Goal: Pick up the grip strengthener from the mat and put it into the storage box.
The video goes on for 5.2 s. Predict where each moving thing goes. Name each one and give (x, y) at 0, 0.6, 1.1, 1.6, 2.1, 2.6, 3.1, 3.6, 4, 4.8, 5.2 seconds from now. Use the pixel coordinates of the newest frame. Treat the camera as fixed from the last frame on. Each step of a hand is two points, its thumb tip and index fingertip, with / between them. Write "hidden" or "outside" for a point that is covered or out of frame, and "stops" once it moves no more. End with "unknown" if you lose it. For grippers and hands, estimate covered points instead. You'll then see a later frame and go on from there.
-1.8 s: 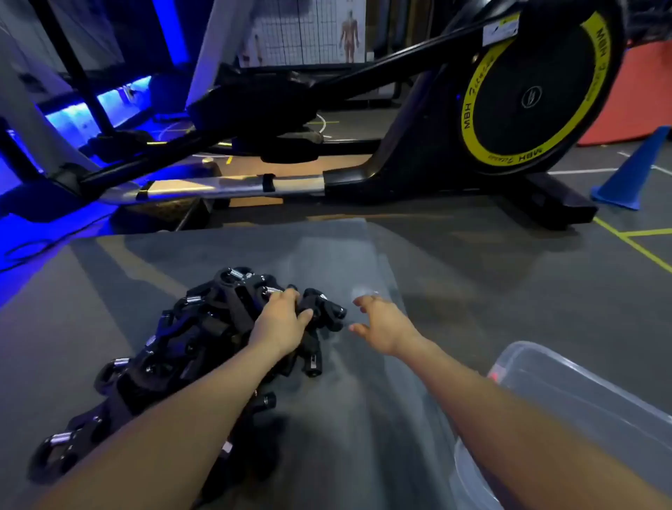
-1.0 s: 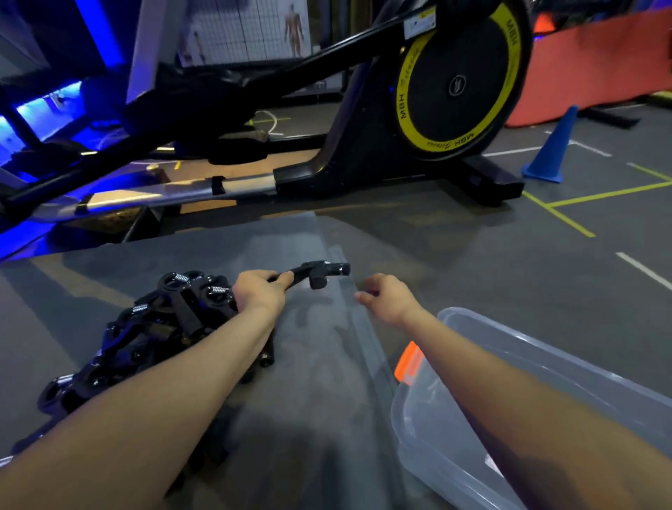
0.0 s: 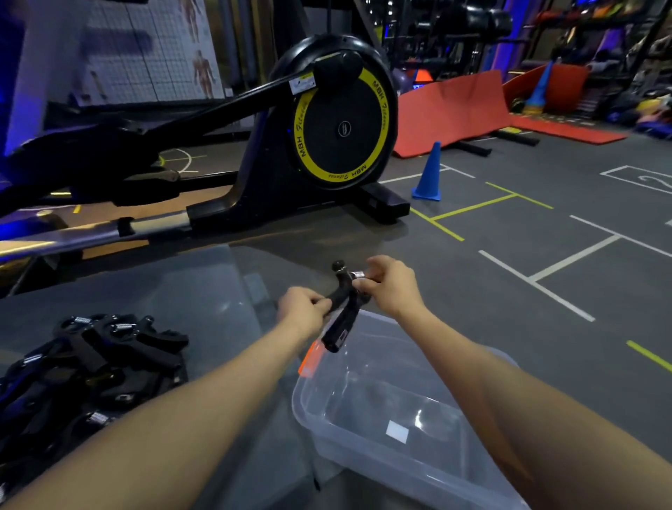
black grip strengthener: (344, 300) (368, 334) (360, 378) (349, 393) (348, 397) (344, 402) stops
black grip strengthener: (142, 340) (142, 340) (142, 340) (142, 340) (142, 340) (142, 340) (142, 340) (164, 347) (220, 322) (364, 371) (359, 391)
left hand: (324, 301)/(328, 307) (350, 349)/(352, 344) (316, 360)/(314, 333) (313, 371)/(309, 341) (315, 366)/(308, 339) (255, 347)/(249, 338) (142, 351)/(119, 362) (142, 349)/(138, 359) (193, 318)/(193, 320) (320, 349)/(318, 326) (317, 346)/(317, 326)
right hand: (355, 282)/(367, 267) (367, 354)/(377, 333) (361, 396)/(371, 376) (361, 410)/(357, 396) (354, 403)/(359, 382) (297, 327)/(304, 315) (195, 347)/(205, 334) (202, 351)/(208, 335) (245, 326)/(252, 304) (367, 383)/(376, 370) (361, 399)/(372, 396)

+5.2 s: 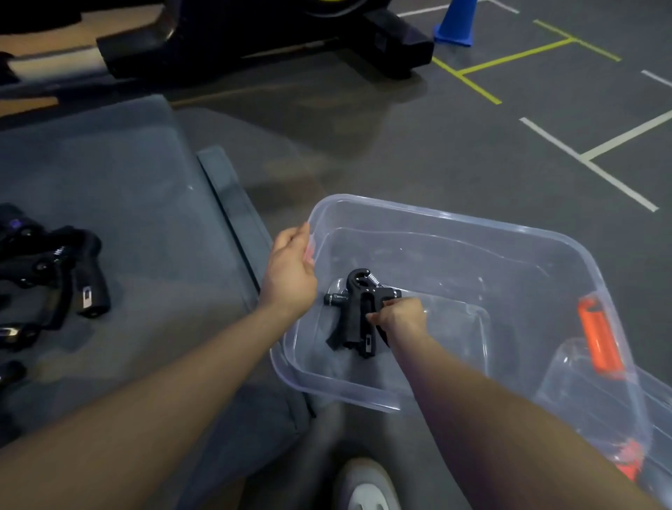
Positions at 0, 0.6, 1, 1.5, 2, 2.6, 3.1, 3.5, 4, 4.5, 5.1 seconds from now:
black grip strengthener: (365, 305) (367, 287) (372, 282) (374, 277) (381, 270) (367, 289) (350, 302) (351, 307) (336, 314) stops
black grip strengthener: (71, 273) (71, 273) (71, 273) (71, 273) (71, 273) (71, 273) (71, 273) (71, 273) (71, 273) (71, 273) (55, 276)
left hand: (306, 249)/(305, 220) (322, 251)/(319, 218) (362, 244)/(370, 237) (362, 247)/(354, 240) (361, 292)/(357, 281) (315, 253)/(321, 214) (307, 255)/(306, 216) (311, 255)/(308, 217) (196, 236)/(183, 214) outside (8, 290)/outside
right hand: (367, 314)/(381, 308) (367, 302)/(376, 286) (378, 300)/(376, 274) (378, 293)/(364, 270) (394, 287)/(384, 267) (371, 323)/(376, 288) (361, 324)/(371, 295) (357, 317)/(368, 293) (260, 214)/(273, 195) (78, 280)/(111, 256) (120, 278)/(122, 268)

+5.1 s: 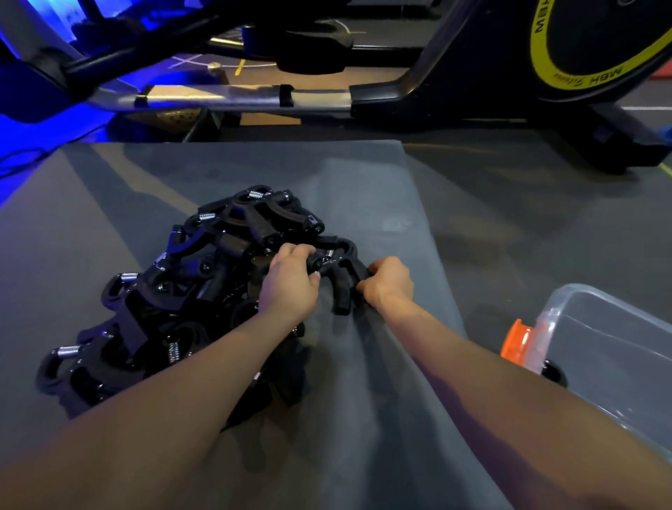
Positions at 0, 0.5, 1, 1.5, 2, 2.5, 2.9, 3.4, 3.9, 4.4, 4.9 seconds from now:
black grip strengthener: (338, 269) (483, 269) (634, 369) (563, 398) (555, 399) (551, 411) stops
black grip strengthener: hidden hidden hidden hidden hidden hidden (246, 197) (246, 197) (257, 184) (409, 182) (564, 248)
left hand: (316, 270)/(312, 245) (444, 274)/(442, 249) (582, 342)/(565, 301) (546, 331)/(544, 296) (551, 332)/(545, 297) (461, 273)/(450, 240) (250, 264)/(237, 234) (242, 183)/(225, 169) (246, 185)/(237, 169) (361, 176)/(341, 158) (554, 217)/(503, 221)
right hand: (369, 286)/(367, 278) (500, 307)/(510, 310) (628, 405)/(638, 393) (577, 419)/(594, 420) (567, 405)/(571, 393) (514, 271)/(528, 252) (310, 241)/(328, 226) (291, 212)/(306, 199) (309, 213)/(322, 204) (440, 195)/(461, 189) (609, 241)/(589, 252)

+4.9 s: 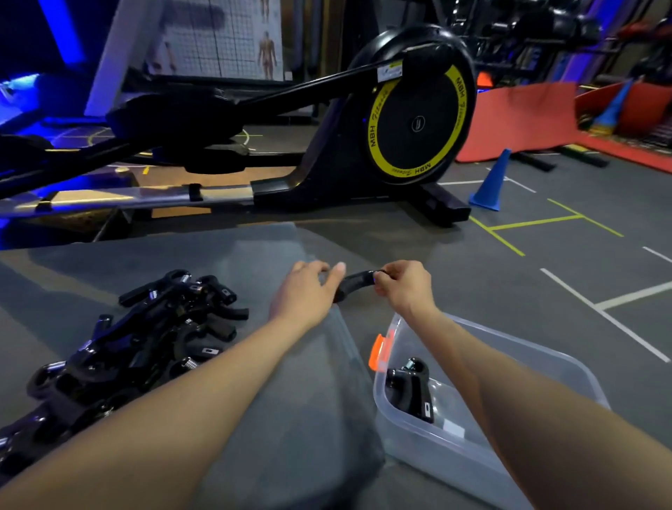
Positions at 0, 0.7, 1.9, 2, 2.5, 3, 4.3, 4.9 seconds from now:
black grip strengthener: (354, 282) (411, 296) (415, 377) (413, 377) (412, 390) stops
black grip strengthener: hidden hidden hidden hidden hidden (207, 289) (201, 266) (382, 298)
left hand: (342, 267)/(330, 272) (389, 309)/(393, 305) (390, 345)/(387, 322) (390, 345)/(387, 322) (390, 340)/(386, 322) (260, 315)/(252, 298) (175, 283)/(171, 273) (363, 303)/(361, 292)
right hand: (379, 275)/(375, 282) (437, 307)/(452, 299) (425, 397)/(426, 385) (422, 396)/(421, 384) (415, 364)/(423, 349) (294, 298)/(305, 285) (231, 263)/(236, 259) (407, 305)/(408, 302)

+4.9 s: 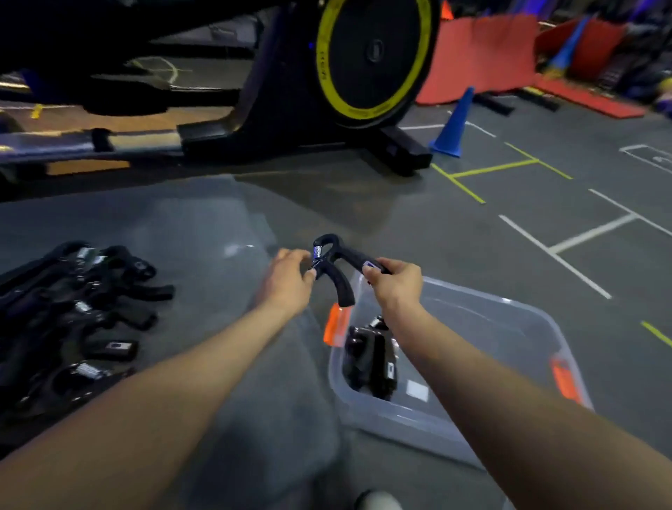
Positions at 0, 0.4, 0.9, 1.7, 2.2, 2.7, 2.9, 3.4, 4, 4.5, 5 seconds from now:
black grip strengthener: (334, 262) (409, 313) (386, 335) (375, 345) (380, 352) stops
black grip strengthener: hidden hidden hidden hidden (121, 266) (121, 266) (121, 266) (115, 267) (295, 225) (439, 311) (427, 345)
left hand: (312, 269)/(308, 256) (379, 306)/(374, 289) (354, 312)/(355, 287) (358, 312)/(355, 283) (336, 296)/(332, 272) (115, 279)/(109, 262) (99, 276)/(92, 260) (101, 288)/(100, 288) (283, 248)/(281, 232) (430, 333)/(419, 311) (359, 304)/(352, 278)
right hand: (365, 268)/(365, 264) (433, 324)/(433, 323) (406, 343)/(404, 341) (387, 373)/(385, 361) (369, 321)/(380, 301) (173, 281)/(190, 264) (148, 270)/(169, 256) (170, 275)/(188, 268) (302, 237)/(314, 240) (437, 332)/(449, 329) (437, 366)/(440, 360)

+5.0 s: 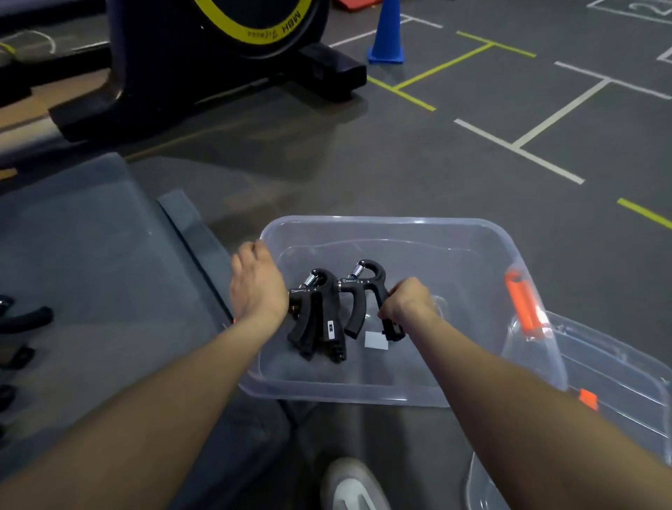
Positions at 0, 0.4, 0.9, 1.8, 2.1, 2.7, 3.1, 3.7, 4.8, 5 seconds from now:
black grip strengthener: (366, 294) (367, 309) (370, 316) (371, 326) (364, 332) hidden hidden hidden hidden hidden
black grip strengthener: hidden hidden hidden hidden hidden hidden outside outside outside (7, 288)
left hand: (271, 270)/(257, 241) (278, 262)/(252, 238) (277, 272)/(249, 242) (279, 271)/(250, 243) (258, 271)/(240, 249) outside outside outside outside outside
right hand: (383, 313)/(387, 306) (384, 327)/(385, 324) (387, 341)/(385, 331) (378, 324)/(384, 301) (343, 273)/(355, 252) (27, 281)/(58, 250) outside outside outside (1, 282)/outside

